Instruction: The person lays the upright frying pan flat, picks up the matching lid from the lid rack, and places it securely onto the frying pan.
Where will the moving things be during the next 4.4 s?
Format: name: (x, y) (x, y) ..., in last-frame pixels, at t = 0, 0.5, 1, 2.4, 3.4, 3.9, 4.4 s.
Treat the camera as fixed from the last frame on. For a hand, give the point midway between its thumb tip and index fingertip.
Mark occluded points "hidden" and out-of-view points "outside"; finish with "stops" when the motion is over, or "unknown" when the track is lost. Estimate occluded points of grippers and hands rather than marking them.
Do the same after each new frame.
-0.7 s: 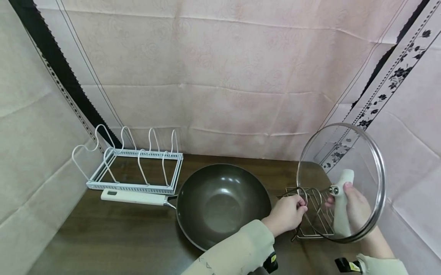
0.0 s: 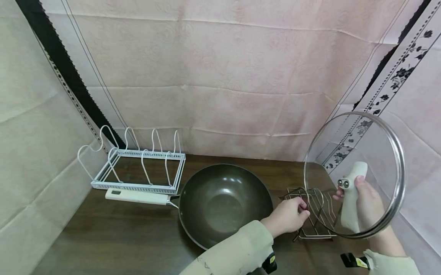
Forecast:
glass pan lid with white handle: (354, 175) (351, 171) (341, 168) (297, 168) (265, 181) (251, 198) (242, 208)
left hand: (306, 211) (295, 209) (262, 198) (167, 191) (168, 199) stops
right hand: (348, 178) (347, 174) (342, 169) (315, 161) (283, 168) (261, 183) (248, 191)

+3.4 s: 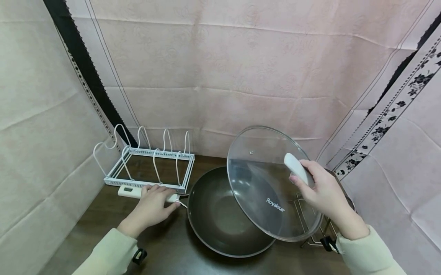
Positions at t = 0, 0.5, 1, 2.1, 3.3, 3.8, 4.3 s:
glass pan lid with white handle: (275, 184) (260, 200) (250, 210) (240, 211) (235, 209) stops
right hand: (294, 171) (270, 185) (257, 194) (245, 194) (238, 193) stops

